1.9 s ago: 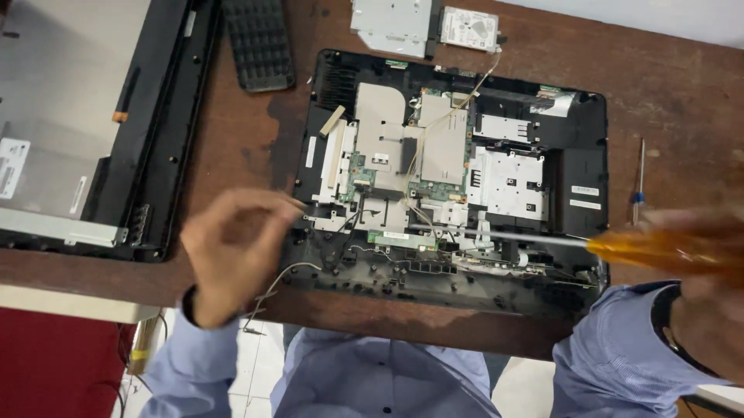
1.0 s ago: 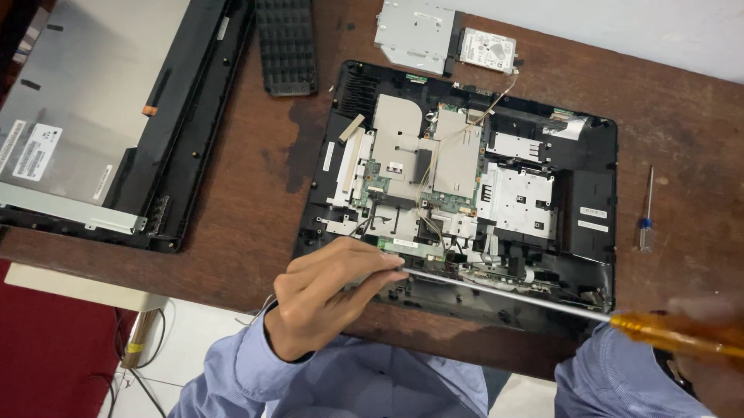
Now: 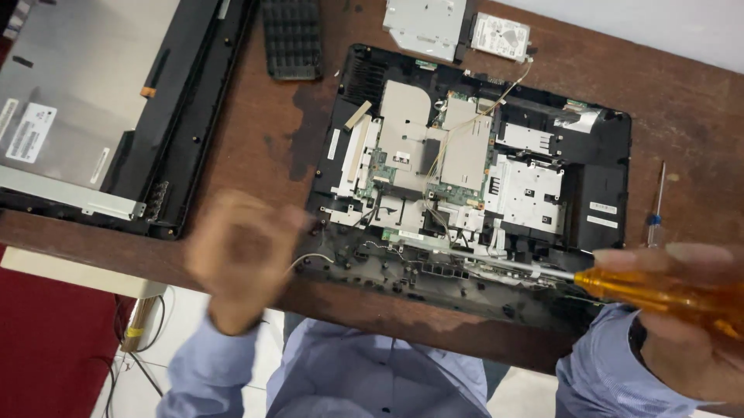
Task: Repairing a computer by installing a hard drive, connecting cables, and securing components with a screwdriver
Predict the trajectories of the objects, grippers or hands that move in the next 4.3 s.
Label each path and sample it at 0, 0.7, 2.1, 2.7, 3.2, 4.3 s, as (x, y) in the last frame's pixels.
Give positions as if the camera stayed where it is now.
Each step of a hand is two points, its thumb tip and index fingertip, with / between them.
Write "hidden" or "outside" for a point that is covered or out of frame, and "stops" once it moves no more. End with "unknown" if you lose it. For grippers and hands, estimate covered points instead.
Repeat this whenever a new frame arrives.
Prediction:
long screwdriver with orange handle: (599, 282) (484, 213) (441, 215) (416, 218) stops
left hand: (308, 222)/(281, 229) (372, 254)/(395, 197) (374, 236)/(405, 194) (378, 238)/(401, 194) stops
right hand: (661, 298)/(636, 251) (498, 221)/(498, 193) (456, 234)/(471, 190) (442, 235)/(438, 200) (430, 232)/(424, 207) (438, 248)/(425, 219)

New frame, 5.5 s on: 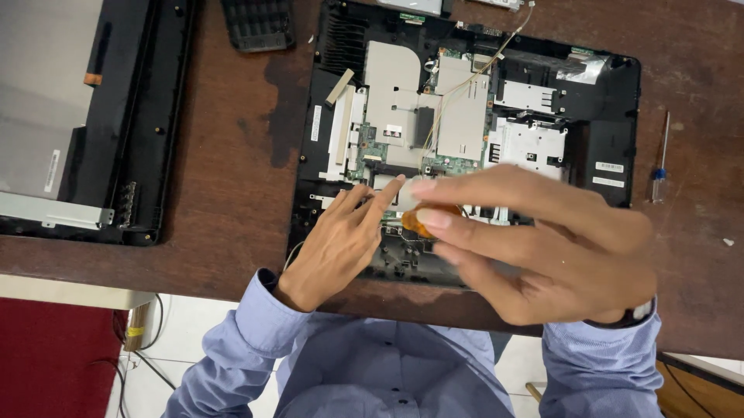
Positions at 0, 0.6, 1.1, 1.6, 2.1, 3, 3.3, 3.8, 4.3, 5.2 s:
long screwdriver with orange handle: (414, 221) (420, 222) (426, 219) (419, 219) (415, 222) (407, 217) (432, 225) (428, 220) (418, 230) (453, 213)
left hand: (372, 222)/(402, 177) (373, 220)/(398, 174) (370, 223)/(397, 174) (370, 221)/(398, 175) (372, 223)/(394, 182) (370, 220)/(398, 176) (371, 223)/(398, 174) (443, 256)/(411, 167) (445, 264)/(420, 154) (441, 230)/(417, 145)
right hand: (437, 242)/(431, 222) (449, 248)/(440, 224) (425, 254)/(450, 207) (427, 242)/(435, 203) (419, 259)/(410, 223) (451, 239)/(423, 210) (425, 284)/(475, 221) (352, 285)/(488, 220) (473, 216)/(439, 221) (383, 217)/(512, 220)

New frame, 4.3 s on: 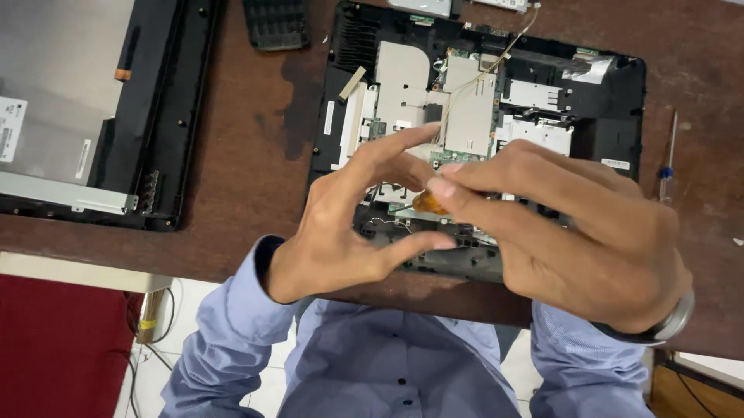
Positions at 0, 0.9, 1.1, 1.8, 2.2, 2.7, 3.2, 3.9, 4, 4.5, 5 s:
long screwdriver with orange handle: (427, 202) (459, 189) (429, 202) (429, 205) (439, 198) (435, 199) (431, 200) (434, 217) (433, 214) (428, 204) (434, 200)
left hand: (451, 238)/(429, 131) (448, 208)/(426, 125) (430, 211)/(405, 110) (439, 222)/(429, 108) (442, 212)/(446, 141) (437, 231)/(448, 197) (438, 221)/(435, 190) (463, 236)/(432, 208) (467, 223)/(441, 203) (456, 249)/(456, 202) (450, 242)/(441, 189)
right hand: (477, 186)/(446, 190) (393, 192)/(515, 193) (462, 227)/(450, 188) (416, 208)/(502, 200) (377, 213)/(499, 198) (471, 243)/(427, 214) (478, 221)/(434, 210) (436, 245)/(424, 196) (470, 207)/(428, 219) (467, 208)/(435, 207) (436, 205)/(437, 181)

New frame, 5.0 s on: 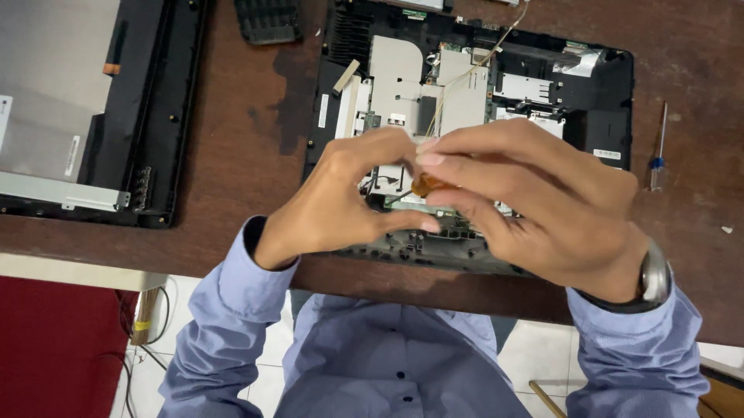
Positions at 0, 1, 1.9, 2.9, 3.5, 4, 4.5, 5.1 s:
long screwdriver with orange handle: (424, 185) (422, 180) (418, 182) (428, 176) (429, 182) (521, 175) (521, 180) (521, 181)
left hand: (441, 227)/(432, 176) (408, 197)/(411, 187) (412, 204)/(410, 181) (454, 215)/(438, 96) (440, 203)/(427, 99) (479, 200)/(486, 187) (480, 209)/(483, 199) (480, 208)/(483, 200)
right hand: (426, 188)/(426, 163) (427, 178)/(427, 159) (414, 179)/(415, 162) (426, 189)/(463, 145) (446, 206)/(433, 150) (579, 177)/(550, 149) (583, 163)/(554, 162) (587, 160)/(553, 158)

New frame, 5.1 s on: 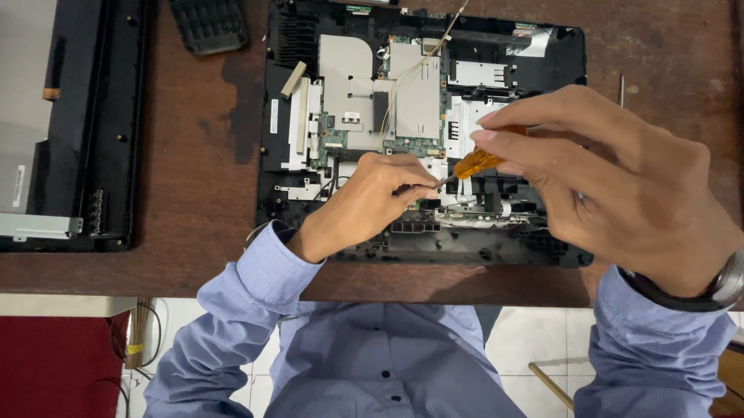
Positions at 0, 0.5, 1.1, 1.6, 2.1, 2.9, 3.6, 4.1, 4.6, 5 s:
long screwdriver with orange handle: (468, 166) (464, 175) (460, 171) (466, 160) (463, 161) (466, 170) (476, 158) (399, 179) (377, 175) (362, 200)
left hand: (438, 197)/(442, 188) (444, 207)/(445, 145) (487, 206)/(464, 166) (486, 192)/(483, 131) (485, 203)/(482, 140) (425, 194)/(442, 138) (330, 206)/(359, 163) (333, 209)/(353, 156) (338, 214)/(349, 155) (338, 213)/(350, 154)
right hand: (520, 139)/(482, 140) (494, 161)/(486, 163) (460, 185)/(488, 149) (502, 160)/(521, 118) (481, 156)/(493, 129) (497, 177)/(495, 142) (495, 154)/(521, 109) (427, 184)/(439, 150) (400, 181)/(404, 152) (398, 215)/(376, 219)

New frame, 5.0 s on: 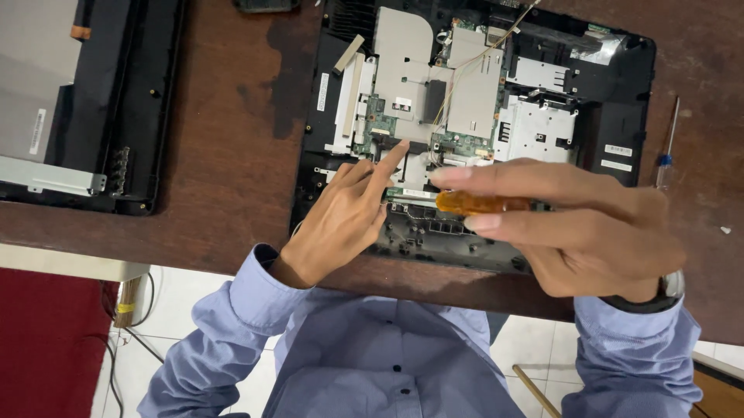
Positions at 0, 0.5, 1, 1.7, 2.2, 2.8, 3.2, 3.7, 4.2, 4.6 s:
long screwdriver with orange handle: (453, 202) (456, 187) (434, 196) (370, 313) (384, 292) (407, 256) (491, 170) (491, 161) (468, 164) (457, 177)
left hand: (377, 202)/(404, 143) (375, 199)/(405, 145) (373, 199)/(407, 150) (381, 203)/(402, 189) (383, 211)/(407, 165) (417, 257)/(429, 232) (359, 185)/(411, 162) (385, 204)/(412, 154) (376, 203)/(417, 152) (377, 202)/(415, 151)
right hand: (488, 222)/(474, 226) (494, 193)/(489, 186) (453, 217)/(452, 185) (436, 351)/(395, 335) (408, 320)/(385, 303) (445, 254)/(451, 232) (478, 183)/(493, 156) (478, 165)/(552, 109) (457, 174)/(511, 115) (474, 195)/(498, 124)

